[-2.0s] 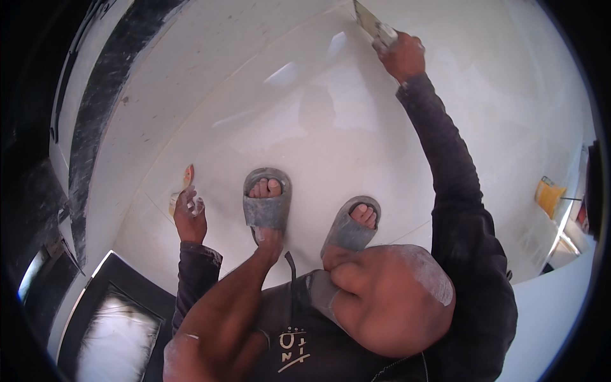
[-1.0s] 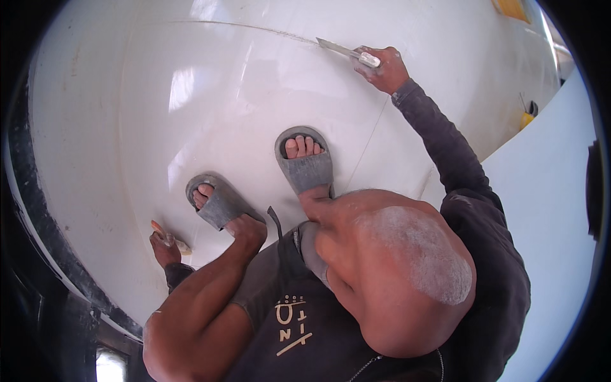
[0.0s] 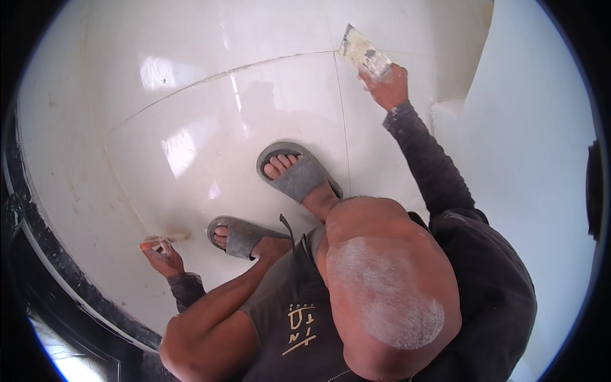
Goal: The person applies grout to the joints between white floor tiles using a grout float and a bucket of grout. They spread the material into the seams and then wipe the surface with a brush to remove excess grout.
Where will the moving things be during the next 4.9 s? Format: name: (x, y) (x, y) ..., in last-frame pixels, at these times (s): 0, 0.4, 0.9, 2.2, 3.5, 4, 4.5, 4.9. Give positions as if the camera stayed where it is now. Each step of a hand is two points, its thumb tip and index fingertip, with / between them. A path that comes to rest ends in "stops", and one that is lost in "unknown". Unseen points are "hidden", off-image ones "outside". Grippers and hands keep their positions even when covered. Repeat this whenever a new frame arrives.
grout-stained metal scraper: (363, 52) (354, 57) (357, 67) (360, 54) (361, 52) (356, 57) (357, 50) (349, 58)
paintbrush with orange-tipped handle: (164, 241) (151, 212) (153, 195) (166, 190) stops
left hand: (160, 239)/(154, 239) (143, 211)/(137, 210) (142, 188)/(134, 189) (152, 174)/(143, 176) stops
right hand: (363, 71)/(368, 68) (349, 73)/(358, 76) (351, 83)/(358, 85) (355, 70)/(362, 78) (356, 68)/(366, 69) (351, 75)/(368, 70) (354, 68)/(362, 68) (345, 76)/(357, 64)

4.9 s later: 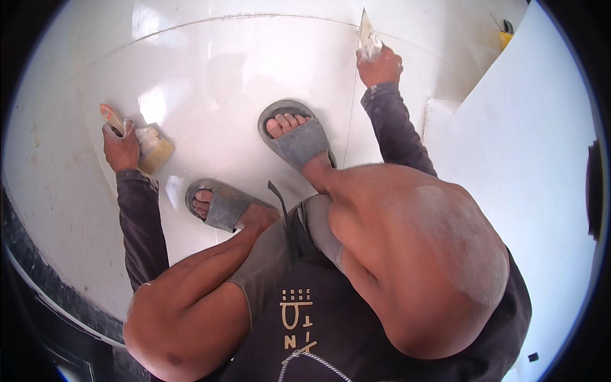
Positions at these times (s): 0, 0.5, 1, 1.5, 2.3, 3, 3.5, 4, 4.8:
grout-stained metal scraper: (368, 37) (383, 68) (379, 37) (372, 54) (371, 60) (369, 54) (369, 49) (368, 51) (372, 54)
right hand: (362, 52)/(374, 45) (373, 83)/(383, 86) (370, 50)/(374, 55) (364, 64)/(370, 68) (362, 63)/(365, 65) (360, 58)/(362, 61) (362, 56)/(364, 59) (358, 59)/(362, 62) (364, 67)/(370, 68)

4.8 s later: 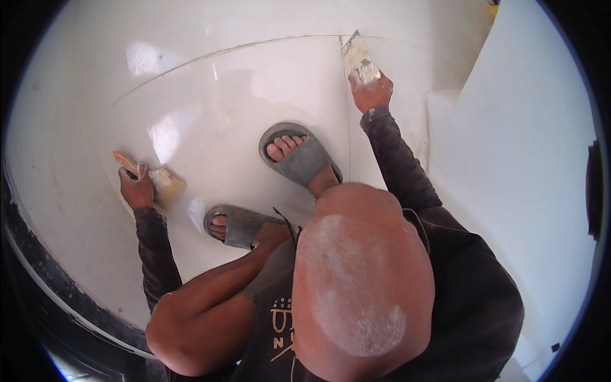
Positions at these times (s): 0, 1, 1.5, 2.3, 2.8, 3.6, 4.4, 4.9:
grout-stained metal scraper: (360, 58) (343, 158) (342, 246) (335, 266) (312, 225) (325, 179) (250, 204) (194, 188)
paintbrush with orange-tipped handle: (156, 181) (119, 175) (110, 156) (98, 133) (227, 128) (395, 180) (362, 159) (350, 138)
left hand: (140, 162)/(129, 166) (103, 161)/(95, 161) (94, 130)/(91, 129) (96, 108)/(96, 102) (231, 101)/(228, 95) (324, 204)/(337, 174) (240, 216)/(250, 194) (178, 189)/(176, 167)
right hand: (355, 73)/(361, 73) (337, 173)/(346, 167) (337, 255)/(343, 253) (329, 269)/(334, 266) (302, 238)/(307, 233) (384, 167)/(389, 157) (358, 158)/(355, 148) (341, 117)/(352, 101)

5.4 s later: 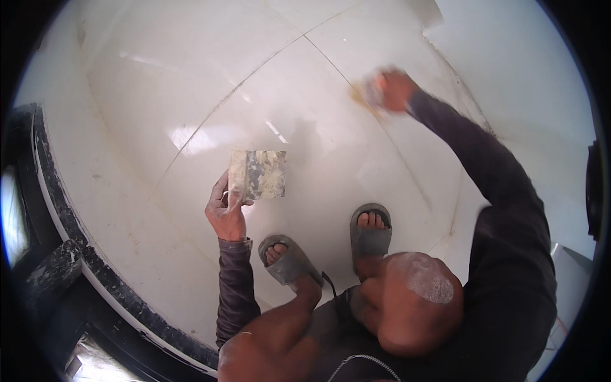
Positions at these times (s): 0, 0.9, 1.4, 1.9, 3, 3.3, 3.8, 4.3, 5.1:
grout-stained metal scraper: (258, 175) (264, 171) (264, 159) (344, 112) (401, 93) (421, 127) (403, 173) (276, 157) (188, 249)
paintbrush with orange-tipped handle: (370, 94) (441, 189) (399, 199) (407, 169) (407, 169) (407, 169) (407, 169) (417, 153) (188, 54)
left hand: (236, 187)/(233, 172) (247, 191)/(248, 170) (254, 180)/(253, 161) (345, 164)/(346, 136) (270, 154)/(267, 131) (267, 148)/(264, 126) (386, 183)/(388, 168) (264, 174)/(261, 164) (190, 268)/(184, 272)
right hand: (375, 105)/(379, 90) (439, 200)/(439, 189) (409, 196)/(413, 192) (339, 137)/(340, 124) (400, 112)/(409, 111) (424, 148)/(435, 140) (394, 180)/(400, 173) (410, 134)/(424, 132) (179, 53)/(189, 44)

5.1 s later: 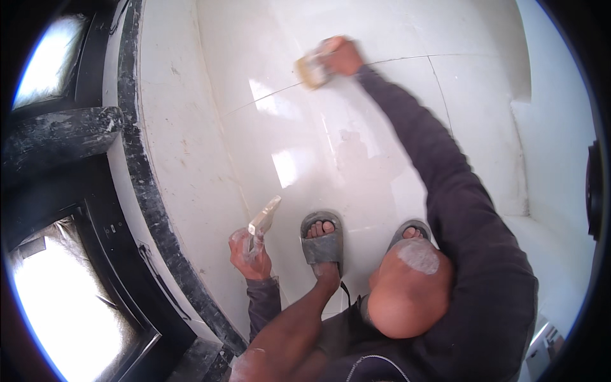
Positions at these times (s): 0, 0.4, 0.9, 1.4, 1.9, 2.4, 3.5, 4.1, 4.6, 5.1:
grout-stained metal scraper: (264, 216) (294, 166) (342, 115) (347, 68) (335, 70) (410, 31) (460, 14) outside outside outside
paintbrush with orange-tipped handle: (318, 65) (450, 74) (478, 255) (447, 289) (503, 195) (452, 302) (409, 327) (378, 345) (469, 136) (499, 230)
left hand: (260, 231)/(252, 232) (285, 181)/(273, 179) (336, 117)/(326, 110) (337, 69)/(328, 58) (321, 70)/(313, 62) (398, 22)/(395, 13) (455, 3)/outside outside outside outside
right hand: (313, 61)/(320, 56) (452, 69)/(462, 71) (475, 243)/(482, 243) (446, 289)/(447, 290) (500, 200)/(503, 201) (455, 294)/(455, 296) (410, 332)/(405, 331) (377, 348)/(372, 351) (466, 143)/(465, 136) (501, 233)/(501, 233)

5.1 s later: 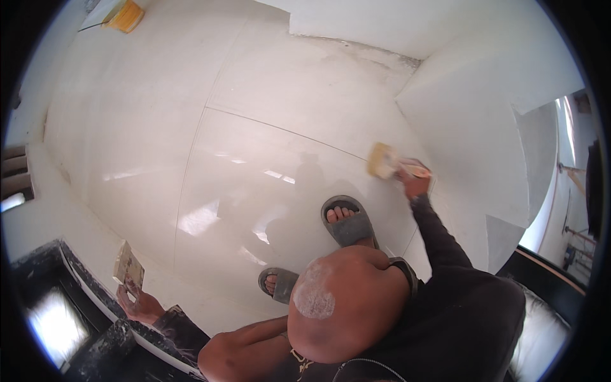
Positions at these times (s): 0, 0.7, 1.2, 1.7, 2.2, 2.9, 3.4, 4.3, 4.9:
grout-stained metal scraper: (129, 269) (119, 208) (154, 172) (390, 236) (355, 297) (338, 312) (351, 305) (395, 316) (391, 290)
paintbrush with orange-tipped handle: (393, 164) (354, 59) (288, 139) (411, 294) (393, 321) (403, 336) (395, 340) (337, 337) (385, 333)
left hand: (127, 278)/(124, 281) (115, 228)/(106, 226) (144, 185)/(134, 183) (374, 242)/(378, 239) (351, 304)/(349, 300) (340, 316)/(334, 313) (350, 310)/(348, 308) (396, 319)/(400, 315) (391, 293)/(391, 288)
right hand: (399, 162)/(400, 161) (357, 53)/(360, 58) (296, 135)/(301, 129) (403, 300)/(407, 297) (392, 323)/(395, 321) (403, 335)/(403, 336) (395, 340)/(396, 340) (339, 339)/(336, 338) (383, 330)/(383, 330)

